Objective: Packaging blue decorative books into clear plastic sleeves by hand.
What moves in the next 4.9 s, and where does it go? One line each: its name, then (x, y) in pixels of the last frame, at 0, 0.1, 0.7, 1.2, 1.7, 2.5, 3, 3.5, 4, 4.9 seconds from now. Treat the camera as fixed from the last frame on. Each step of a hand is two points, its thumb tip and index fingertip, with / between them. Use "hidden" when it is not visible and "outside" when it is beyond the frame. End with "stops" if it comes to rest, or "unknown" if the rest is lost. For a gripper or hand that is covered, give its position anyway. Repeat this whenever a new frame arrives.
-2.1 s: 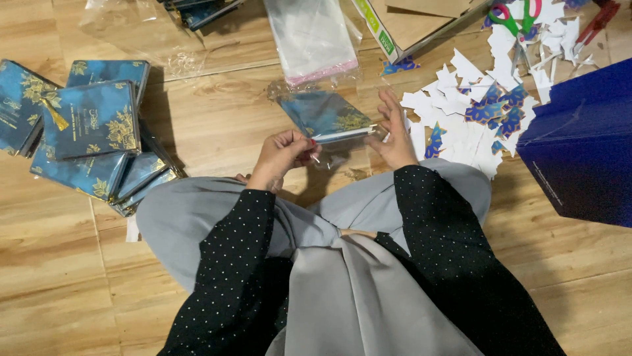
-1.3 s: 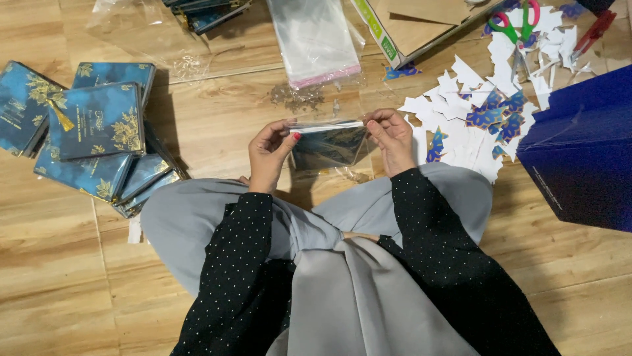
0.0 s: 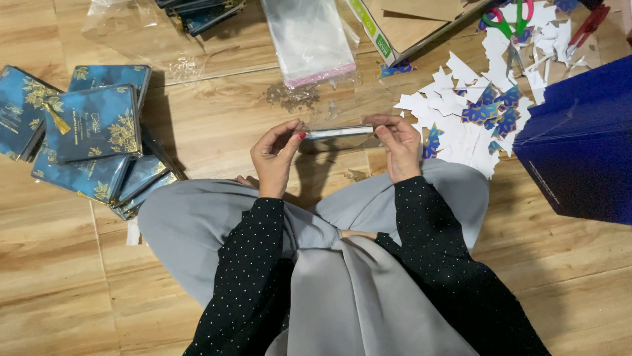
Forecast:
blue book in clear plastic sleeve: (338, 133) (337, 132) (335, 130) (336, 136) (338, 144) (336, 134) (335, 134) (331, 132) (320, 141) (144, 57)
left hand: (304, 134)/(296, 121) (302, 131)/(297, 124) (295, 119)/(292, 124) (295, 122)/(295, 132) (299, 127)/(297, 136) (299, 135)/(297, 138) (294, 149)/(302, 139) (310, 143)/(304, 143) (285, 142)/(281, 152) (151, 96)/(144, 91)
right hand: (376, 124)/(375, 119) (378, 117)/(379, 116) (382, 111)/(380, 117) (378, 113)/(379, 118) (370, 118)/(374, 120) (367, 122)/(373, 129) (370, 125)/(366, 120) (355, 136)/(361, 127) (366, 141)/(367, 136) (362, 136)/(357, 132)

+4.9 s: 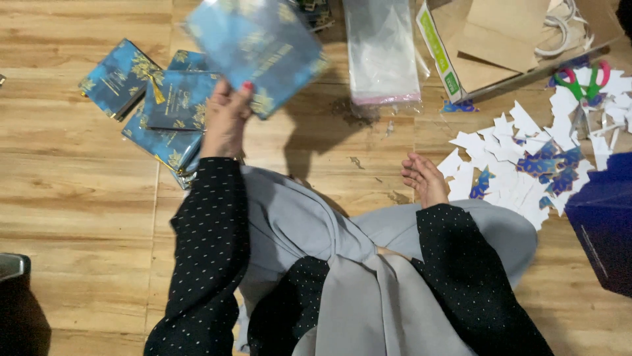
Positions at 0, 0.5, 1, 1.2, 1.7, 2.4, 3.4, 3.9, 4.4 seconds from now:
blue book in clear plastic sleeve: (255, 49) (170, 103) stops
clear plastic sleeve: hidden hidden hidden hidden (386, 36) (374, 88) (350, 120) (352, 122) (350, 129)
left hand: (253, 83)/(246, 77) (101, 98)/(38, 122) unknown
right hand: (417, 159)/(411, 155) (463, 128)/(449, 124) (570, 24)/(568, 13) (440, 52)/(444, 35) (394, 77)/(395, 75) (361, 88)/(362, 84) (396, 128)/(392, 129) (385, 153)/(388, 153) (380, 158)/(380, 157)

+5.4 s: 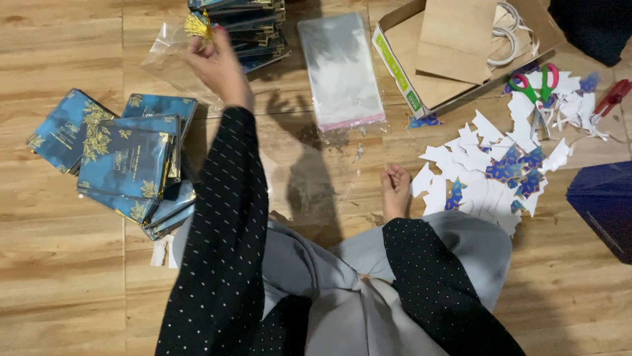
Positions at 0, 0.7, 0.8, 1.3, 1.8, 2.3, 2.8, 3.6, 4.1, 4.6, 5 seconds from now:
blue book with gold tassel: (232, 4) (223, 17) (221, 18) (215, 49) (366, 203) (362, 182) (360, 178) (355, 173) (346, 181) (335, 159) (343, 167)
left hand: (226, 36)/(214, 36) (172, 2)/(181, 9) (172, 11)/(180, 17) (195, 46)/(183, 57) (340, 197)/(337, 182) (312, 165)/(324, 165) (331, 187)/(334, 159) (312, 181)/(329, 166) (323, 196)/(322, 189) (308, 187)/(311, 185) (315, 194)/(318, 193)
right hand: (384, 174)/(391, 166) (373, 180)/(374, 174) (372, 182)/(373, 175) (387, 176)/(392, 167) (390, 210)/(395, 206) (390, 198)/(375, 191) (373, 193)/(370, 184) (377, 189)/(374, 179) (376, 191)/(375, 180) (361, 216)/(339, 206) (332, 197)/(335, 205)

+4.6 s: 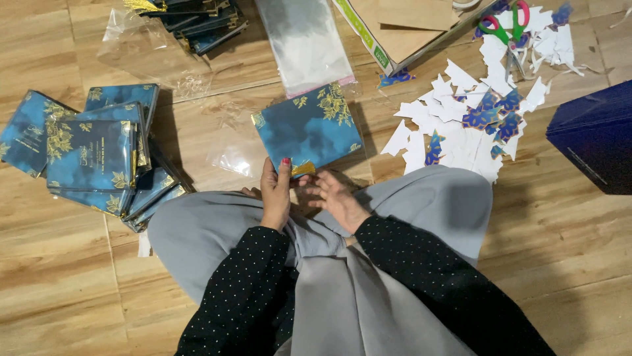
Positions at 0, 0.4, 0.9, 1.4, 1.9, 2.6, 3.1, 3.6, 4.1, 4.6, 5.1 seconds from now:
clear plastic sleeve: (252, 146) (252, 146) (252, 146) (252, 146) (252, 146) (269, 150) (250, 141) (233, 136) (249, 138) (241, 135) (241, 138)
blue book with gold tassel: (307, 131) (315, 138) (337, 139) (323, 143) (336, 157) (374, 131) (352, 146) (351, 141) (366, 146) (331, 172) (335, 170)
left hand: (281, 161)/(284, 159) (289, 167)/(293, 166) (310, 169)/(309, 157) (295, 167)/(294, 158) (307, 165)/(306, 162) (330, 178)/(313, 171) (297, 162)/(289, 158) (279, 135)/(291, 131) (299, 164)/(286, 161) (283, 160)/(280, 159) (276, 160)/(276, 157)
right hand: (336, 182)/(316, 177) (306, 168)/(311, 176) (328, 159)/(330, 167) (359, 151)/(401, 128) (349, 159)/(339, 158) (385, 138)/(377, 132) (364, 149)/(360, 147) (367, 151)/(361, 144) (377, 151)/(368, 145) (358, 169)/(356, 168) (358, 168)/(358, 167)

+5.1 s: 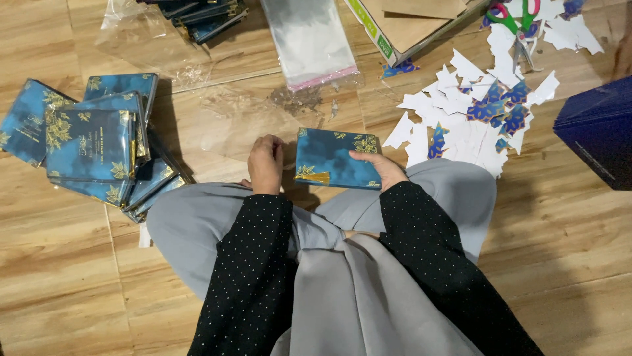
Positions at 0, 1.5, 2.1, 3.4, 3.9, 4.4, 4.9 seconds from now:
clear plastic sleeve: (242, 124) (249, 123) (244, 132) (252, 115) stops
blue book with gold tassel: (338, 158) (337, 149) (335, 153) (341, 143) stops
left hand: (277, 148)/(278, 145) (284, 153)/(286, 152) (291, 149)/(283, 147) (287, 156)/(287, 153) (288, 154)/(288, 151) (288, 150)/(287, 150) (288, 145)/(291, 149)
right hand: (362, 156)/(361, 156) (344, 144)/(353, 147) (343, 148)/(350, 150) (346, 137)/(353, 141) stops

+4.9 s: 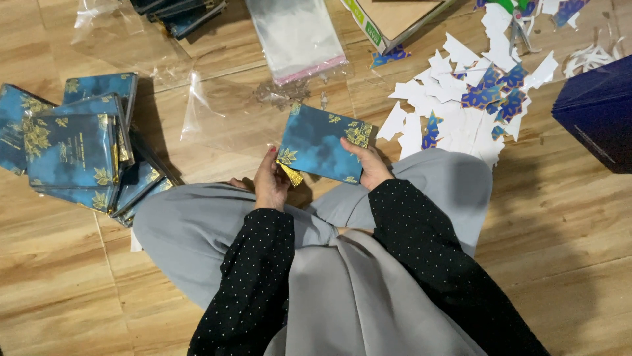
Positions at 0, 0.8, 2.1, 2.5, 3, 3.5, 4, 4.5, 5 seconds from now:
clear plastic sleeve: (235, 115) (236, 114) (238, 109) (238, 108) (250, 113) (251, 110) (242, 110) (239, 114) (237, 115)
left hand: (275, 147)/(279, 150) (269, 153)/(267, 149) (269, 152)/(270, 148) (268, 151)/(272, 152) (267, 150)/(276, 147) (264, 149)/(272, 143) (273, 153)/(279, 150) (283, 158)/(268, 156) (278, 146)/(271, 146)

